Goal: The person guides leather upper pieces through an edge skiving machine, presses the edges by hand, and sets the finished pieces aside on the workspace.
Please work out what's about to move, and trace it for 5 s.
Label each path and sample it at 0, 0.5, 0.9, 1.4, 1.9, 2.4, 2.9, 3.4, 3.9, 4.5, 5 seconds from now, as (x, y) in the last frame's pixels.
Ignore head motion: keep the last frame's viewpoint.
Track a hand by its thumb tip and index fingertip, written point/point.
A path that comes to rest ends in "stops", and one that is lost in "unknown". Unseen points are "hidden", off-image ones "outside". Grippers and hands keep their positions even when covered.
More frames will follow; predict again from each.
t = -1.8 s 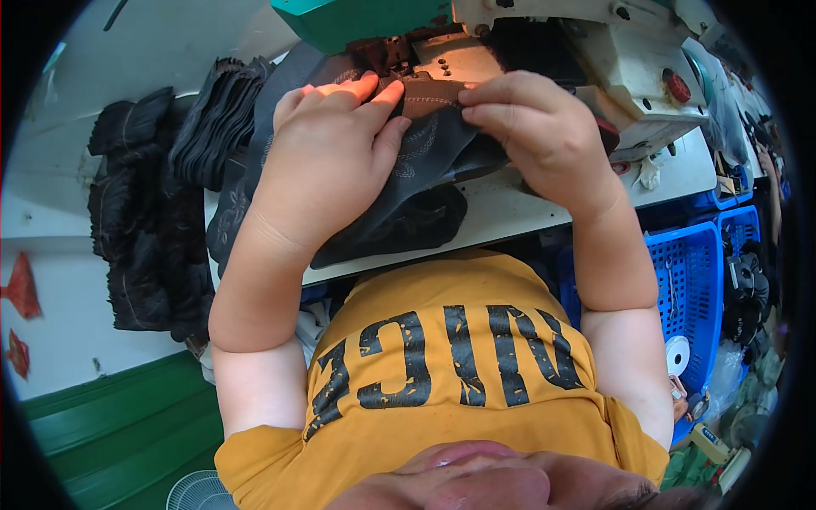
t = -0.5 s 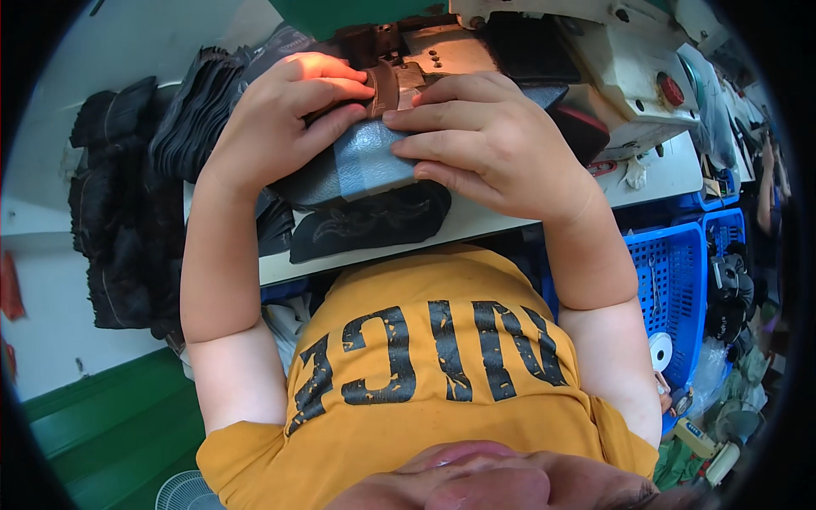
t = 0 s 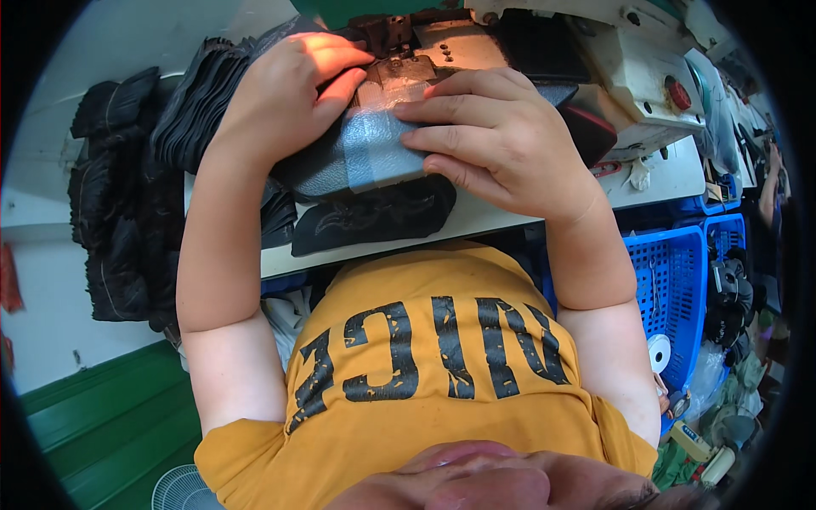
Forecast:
black embroidered leather upper piece: (281, 38) (284, 66) (223, 171) (238, 190) (210, 209) stops
black embroidered leather upper piece: (376, 213) (376, 213) (376, 213) (376, 213) (362, 188) (241, 167) (297, 239) (310, 235) (321, 216) (306, 206) (291, 151)
left hand: (348, 75)/(359, 52) (303, 151)/(314, 111) (156, 193)/(150, 178) (281, 184)/(287, 162) (422, 201)/(421, 170) (241, 142)/(252, 119) (383, 158)/(389, 109) (387, 104)/(383, 76) (378, 97)/(376, 72) (381, 99)/(376, 74) (386, 102)/(386, 72)
right hand: (427, 161)/(420, 140) (425, 236)/(419, 214) (442, 226)/(443, 217) (470, 214)/(464, 210) (467, 173)/(459, 163) (462, 184)/(449, 174) (449, 202)/(418, 177) (443, 227)/(412, 203) (431, 234)/(409, 208) (450, 228)/(432, 207) (468, 183)/(447, 159)

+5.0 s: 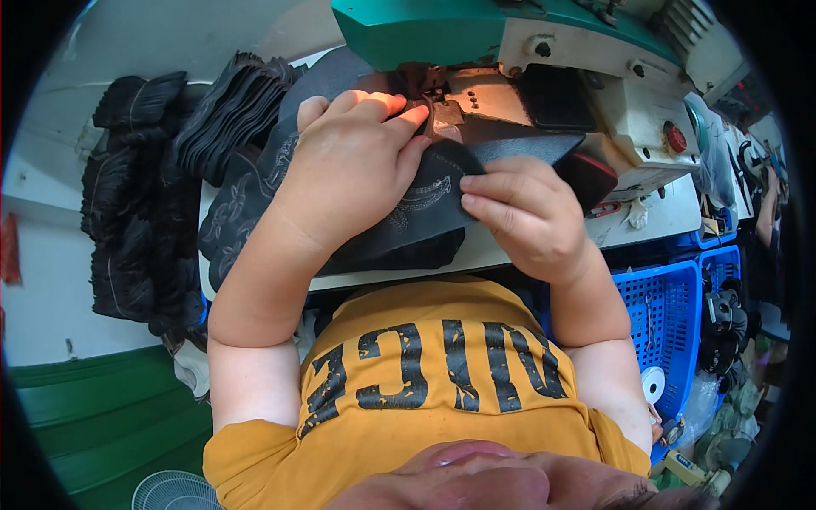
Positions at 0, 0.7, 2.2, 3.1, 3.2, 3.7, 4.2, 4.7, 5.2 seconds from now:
black embroidered leather upper piece: (363, 178) (373, 118) (327, 65) (337, 134) (305, 220) (284, 242) (282, 233) (180, 181) (255, 198)
left hand: (416, 140)/(417, 111) (377, 131)/(391, 108) (382, 114)/(391, 94) (303, 197)/(302, 182) (235, 203)/(227, 188) (218, 211)/(214, 193) (207, 206)/(204, 194) (217, 193)/(219, 177) (306, 198)/(300, 179)
right hand: (484, 220)/(468, 197) (465, 170)/(462, 155) (451, 182)/(446, 159) (460, 231)/(451, 220) (443, 239)/(425, 224) (447, 233)/(438, 210) (459, 237)/(441, 216) (458, 241)/(441, 218) (451, 243)/(439, 221)

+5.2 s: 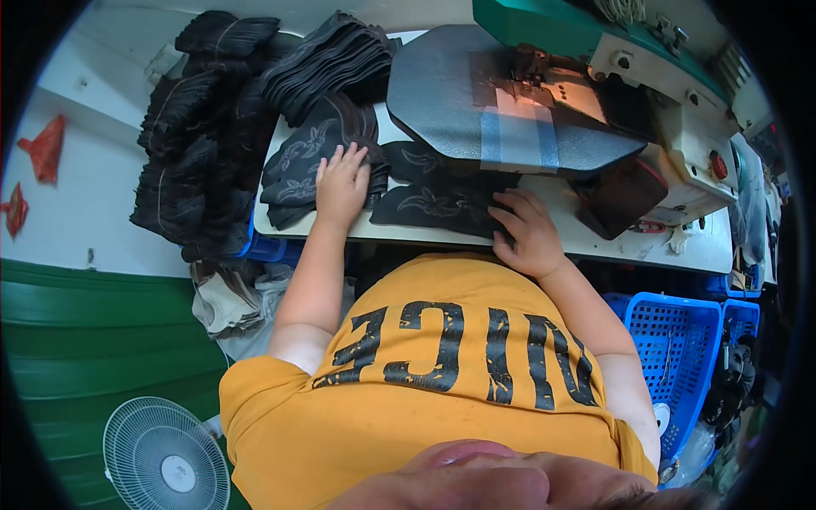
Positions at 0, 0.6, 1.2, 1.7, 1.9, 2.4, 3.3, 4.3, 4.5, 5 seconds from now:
black embroidered leather upper piece: (440, 191) (440, 191) (440, 191) (440, 191) (440, 191) (446, 192) (471, 159) (479, 166) (477, 163) (462, 145)
left hand: (364, 165)/(361, 146) (487, 217)/(488, 193) (312, 164)/(294, 148) (273, 189)/(249, 186) (376, 184)/(367, 161) (406, 154)/(414, 151) (493, 120)/(498, 96) (501, 110)/(495, 94) stops
right hand: (499, 234)/(492, 210) (510, 219)/(502, 197) (507, 213)/(506, 195) (507, 212)/(503, 196) (507, 215)/(502, 198) (501, 219)/(502, 192) (507, 228)/(493, 209) (523, 240)/(516, 222) (524, 239)/(519, 219) (558, 199)/(550, 178)

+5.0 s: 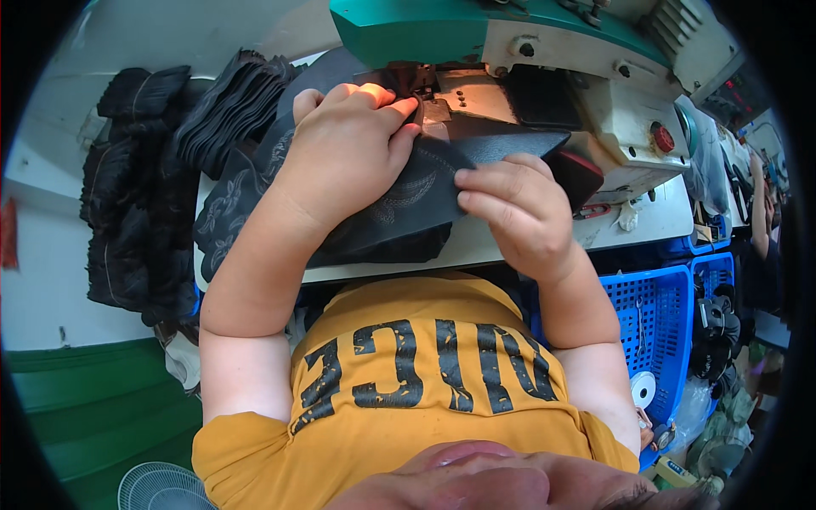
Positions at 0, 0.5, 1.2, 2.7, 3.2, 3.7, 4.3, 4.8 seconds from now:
black embroidered leather upper piece: (229, 207) (229, 207) (229, 207) (229, 207) (229, 207) (244, 203) (251, 207) (251, 207)
black embroidered leather upper piece: (363, 185) (366, 144) (351, 102) (323, 116) (252, 195) (245, 196) (252, 204) (252, 204)
black embroidered leather upper piece: (411, 246) (411, 246) (411, 246) (411, 246) (411, 246) (411, 246) (411, 246) (398, 232)
left hand: (405, 130)/(404, 105) (426, 152)/(409, 110) (377, 145)/(385, 106) (277, 190)/(281, 151) (119, 222)/(117, 202) (286, 213)/(285, 191) (403, 251)/(410, 219) (415, 246)/(418, 235)
right hand: (480, 214)/(466, 196) (499, 146)/(484, 135) (441, 174)/(433, 157) (426, 262)/(421, 239) (436, 257)/(430, 237) (434, 259)/(426, 232) (440, 246)/(433, 217) (459, 238)/(441, 230)

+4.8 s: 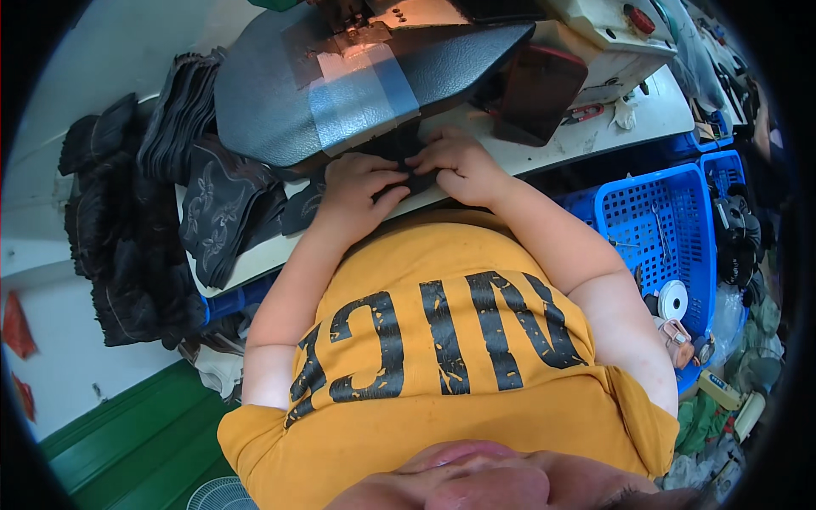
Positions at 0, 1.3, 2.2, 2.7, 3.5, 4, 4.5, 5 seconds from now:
black embroidered leather upper piece: (357, 185) (363, 178) (363, 177) (228, 167) (309, 163) (310, 190) (302, 186) (311, 172)
left hand: (398, 193)/(399, 180) (408, 191)/(402, 185) (404, 181)/(394, 172) (172, 195)/(186, 144) (318, 87)/(320, 60) (320, 83)/(321, 50) (320, 70)/(316, 45) (329, 72)/(327, 50)
right hand: (444, 173)/(422, 169) (437, 166)/(430, 158) (437, 175)/(443, 169) (440, 180)/(442, 176) (416, 196)/(391, 175) (405, 244)/(378, 242) (418, 218)/(389, 207) (429, 205)/(404, 196)

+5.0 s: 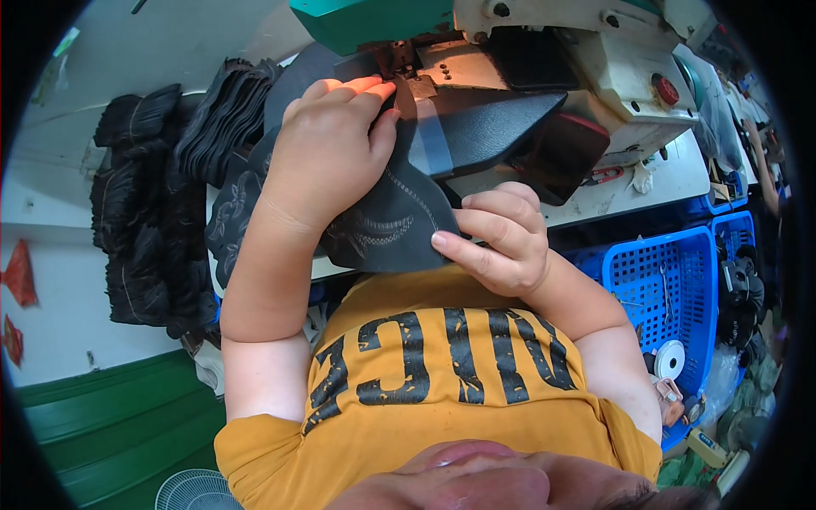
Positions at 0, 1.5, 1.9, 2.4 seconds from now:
black embroidered leather upper piece: (363, 204) (344, 111) (327, 91) (296, 71)
left hand: (384, 114)/(384, 92) (359, 125)/(370, 95) (349, 130)/(356, 87) (340, 117)/(369, 99)
right hand: (454, 247)/(435, 236) (449, 135)/(443, 121) (417, 184)/(410, 152) (406, 185)/(397, 149)

